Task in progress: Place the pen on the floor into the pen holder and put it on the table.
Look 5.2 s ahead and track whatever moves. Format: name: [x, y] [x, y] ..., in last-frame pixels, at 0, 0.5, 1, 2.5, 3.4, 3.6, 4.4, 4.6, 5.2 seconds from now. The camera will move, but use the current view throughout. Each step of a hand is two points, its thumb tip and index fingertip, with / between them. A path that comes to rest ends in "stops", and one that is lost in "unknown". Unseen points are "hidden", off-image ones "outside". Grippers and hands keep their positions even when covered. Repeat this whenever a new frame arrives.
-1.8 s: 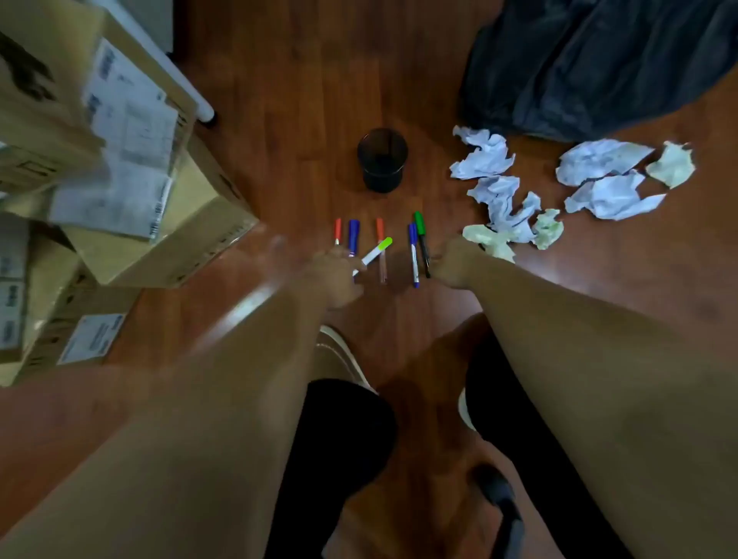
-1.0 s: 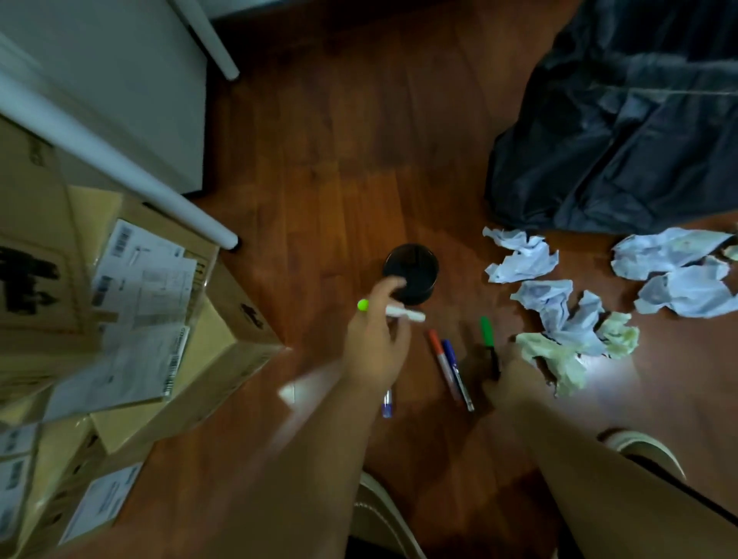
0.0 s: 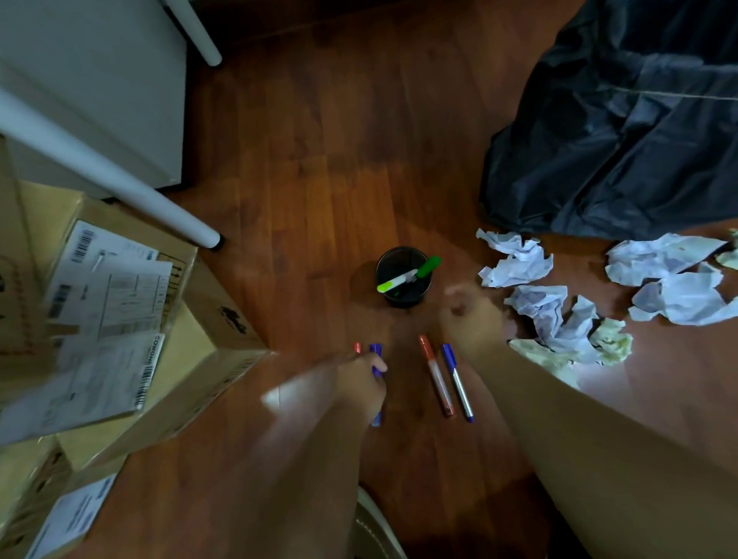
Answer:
white highlighter with yellow-green cap: [397, 281] [397, 281] [397, 281] [397, 281] [397, 281] [378, 207] hidden hidden hidden
black pen with green cap: [422, 273] [422, 273] [422, 273] [422, 273] [422, 273] [424, 161] hidden hidden hidden
thick blue-capped marker: [376, 384] [388, 357] [368, 272] [404, 268] [404, 268] [408, 223] hidden hidden hidden
orange-capped marker: [436, 375] [427, 362] [441, 258] [428, 258] [428, 258] [435, 194] hidden hidden hidden
slim white pen with blue cap: [458, 382] [458, 382] [458, 382] [431, 262] [429, 280] [437, 227] hidden hidden hidden
slim white pen with red cap: [357, 350] [357, 350] [357, 350] [360, 361] [400, 269] [391, 215] hidden hidden hidden
black mesh pen holder: [404, 278] [404, 278] [404, 278] [404, 278] [404, 283] [400, 260] hidden hidden hidden
left hand: [373, 375]/[386, 368] [392, 384]/[391, 379] [372, 271]/[350, 237] [364, 362]/[353, 338] [359, 261]/[380, 268] [336, 235]/[362, 216] unknown
right hand: [445, 310]/[442, 294] [429, 382]/[433, 355] [430, 259]/[434, 249] [421, 273]/[429, 264] [434, 298]/[426, 275] [445, 250]/[435, 225] unknown

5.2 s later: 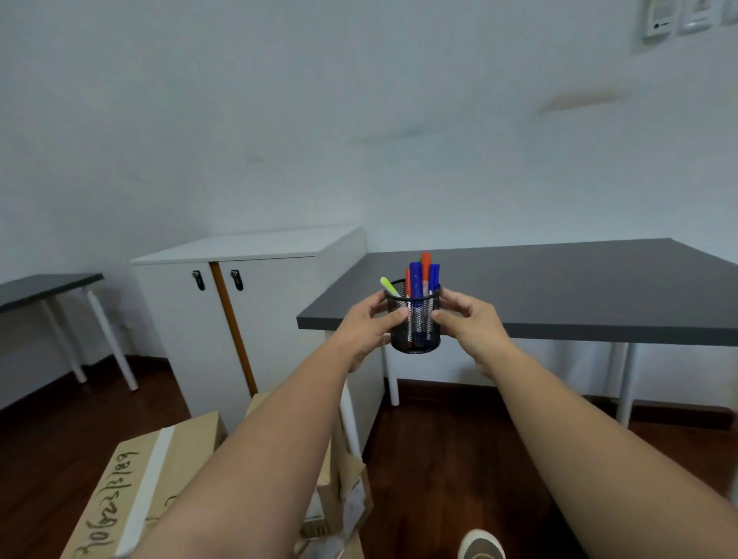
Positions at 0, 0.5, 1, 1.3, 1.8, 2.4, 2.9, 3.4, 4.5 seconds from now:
white highlighter with yellow-green cap: [393, 290] [373, 280] [360, 268] [366, 267] [368, 256] [370, 249] [374, 240] [375, 234] [378, 232]
thick blue-capped marker: [416, 294] [391, 280] [375, 268] [379, 265] [379, 255] [381, 249] [384, 240] [383, 235] [385, 234]
orange-capped marker: [426, 278] [398, 267] [381, 256] [383, 255] [383, 246] [386, 240] [388, 233] [388, 228] [391, 225]
slim white pen with blue cap: [432, 293] [403, 277] [384, 263] [388, 261] [386, 251] [388, 246] [390, 238] [389, 233] [391, 232]
slim white pen with red cap: [408, 294] [385, 282] [371, 269] [375, 267] [376, 257] [378, 252] [381, 243] [382, 237] hidden
black mesh pen holder: [414, 319] [390, 299] [376, 284] [380, 281] [379, 269] [381, 262] [384, 252] [383, 245] [385, 243]
left hand: [409, 312]/[402, 293] [386, 294]/[382, 277] [371, 276]/[366, 266] [375, 275]/[371, 266] [374, 268]/[366, 258] [375, 266]/[370, 263] [373, 261]/[373, 255] [378, 259]/[374, 248] [383, 261]/[377, 249]
right hand: [434, 317]/[433, 290] [407, 296]/[406, 273] [388, 279]/[388, 261] [392, 276]/[390, 261] [389, 270]/[392, 256] [390, 263]/[393, 255] [395, 258]/[394, 248] stops

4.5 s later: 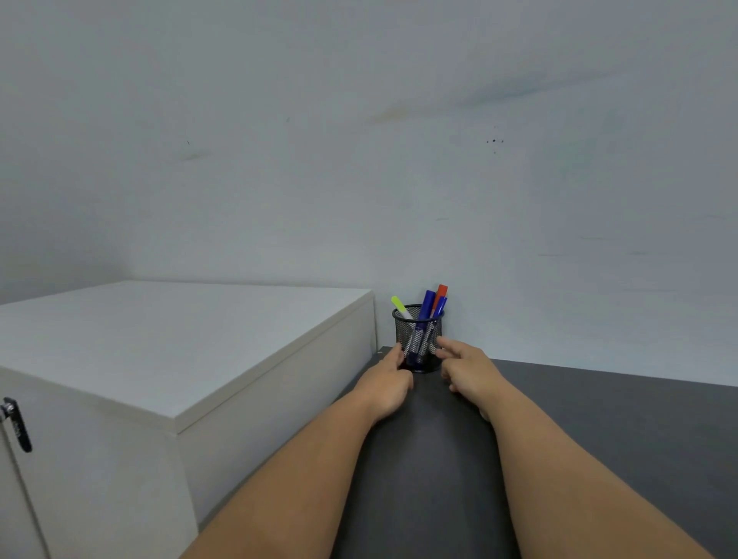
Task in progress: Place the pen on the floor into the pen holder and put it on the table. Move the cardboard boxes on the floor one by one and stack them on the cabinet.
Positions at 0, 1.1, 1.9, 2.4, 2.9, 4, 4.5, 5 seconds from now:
left hand: [411, 389]/[401, 346] outside unknown
right hand: [446, 372]/[436, 339] outside unknown

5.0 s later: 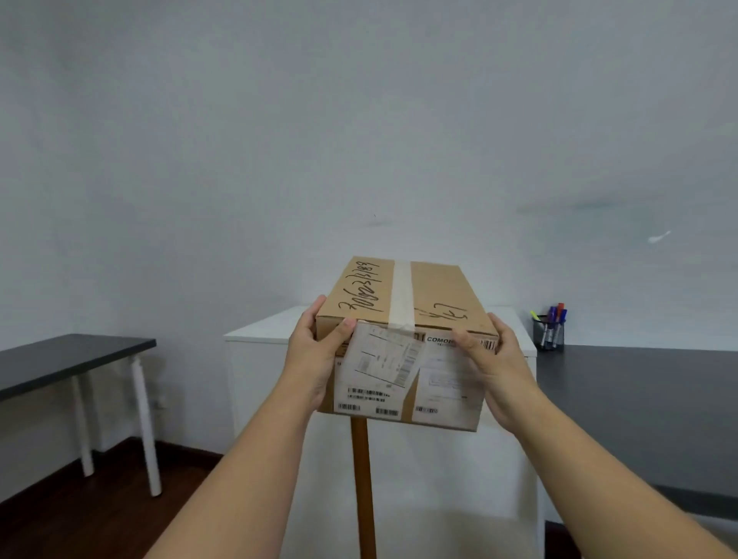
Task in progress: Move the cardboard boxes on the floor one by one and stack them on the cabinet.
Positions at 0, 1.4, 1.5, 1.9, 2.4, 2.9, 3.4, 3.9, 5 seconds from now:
cardboard box with white tape: [406, 343] [308, 308] [308, 308] [305, 304] stops
left hand: [354, 320]/[325, 297] [296, 349]/[280, 322] [296, 344]/[280, 321] [291, 339]/[288, 328] [297, 329]/[292, 321] [299, 329]/[290, 320] [294, 329]/[286, 321] [271, 396]/[266, 387] outside
right hand: [451, 335]/[473, 315] [338, 334]/[355, 306] [338, 332]/[353, 305] [330, 325]/[342, 301] [338, 320]/[341, 305] [329, 319]/[335, 307] [327, 320]/[341, 324] [305, 395]/[311, 373] outside

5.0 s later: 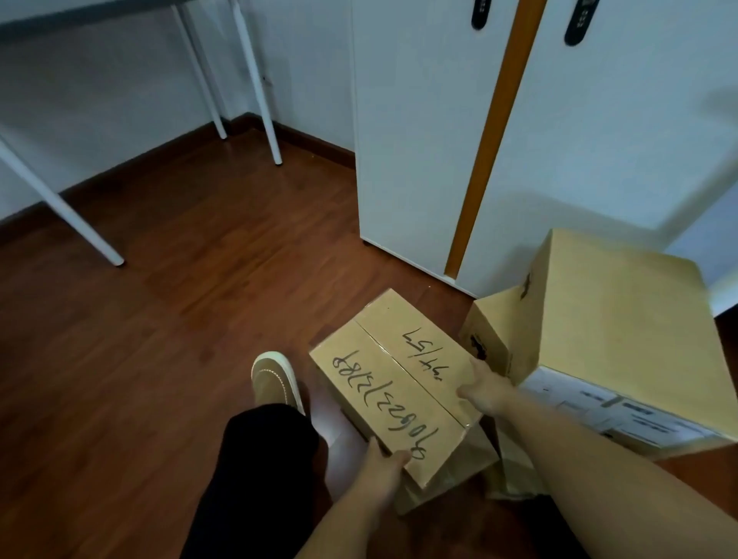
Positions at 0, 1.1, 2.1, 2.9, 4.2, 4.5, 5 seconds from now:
cardboard box with clear tape and handwriting: [398, 386] [397, 262] outside outside outside outside outside
left hand: [408, 457]/[396, 434] [338, 260]/[303, 247] outside outside outside outside [559, 185]/[541, 157]
right hand: [456, 391]/[462, 363] [456, 246]/[455, 241] outside outside outside outside [695, 181]/[695, 168]

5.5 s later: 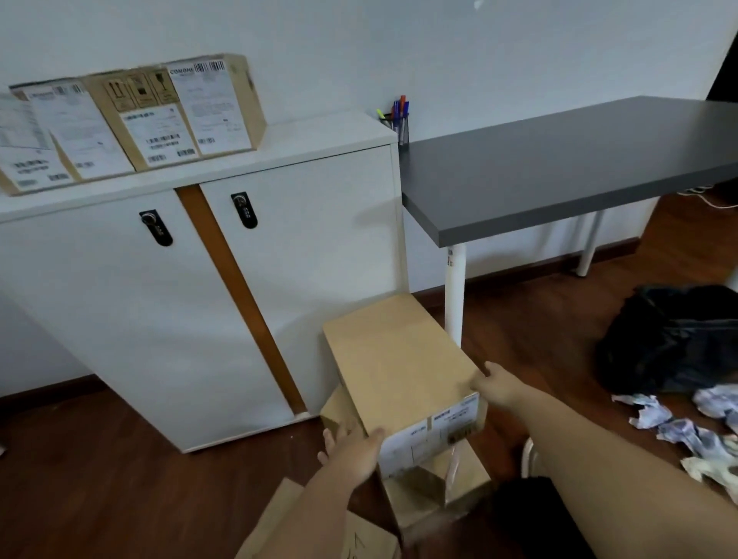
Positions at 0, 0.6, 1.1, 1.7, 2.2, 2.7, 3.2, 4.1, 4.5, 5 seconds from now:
plain-topped cardboard box with labels: [404, 380] [394, 384] [345, 328] [356, 149] [345, 89] [317, 86] [308, 85] [301, 87] stops
left hand: [382, 424]/[358, 420] [345, 391]/[335, 399] [273, 287]/[256, 302] [251, 132]/[222, 105] [270, 86]/[250, 36] [285, 122]/[229, 71] [282, 155]/[251, 97] [279, 146]/[249, 129] [287, 179]/[257, 149] [343, 353]/[316, 333]
right hand: [469, 380]/[489, 365] [455, 382]/[450, 371] [407, 270]/[423, 251] [473, 84]/[499, 50] [430, 44]/[451, 17] [388, 101]/[397, 57] [371, 119]/[371, 94] [339, 128]/[346, 97] [343, 160]/[338, 138] [402, 310]/[392, 294]

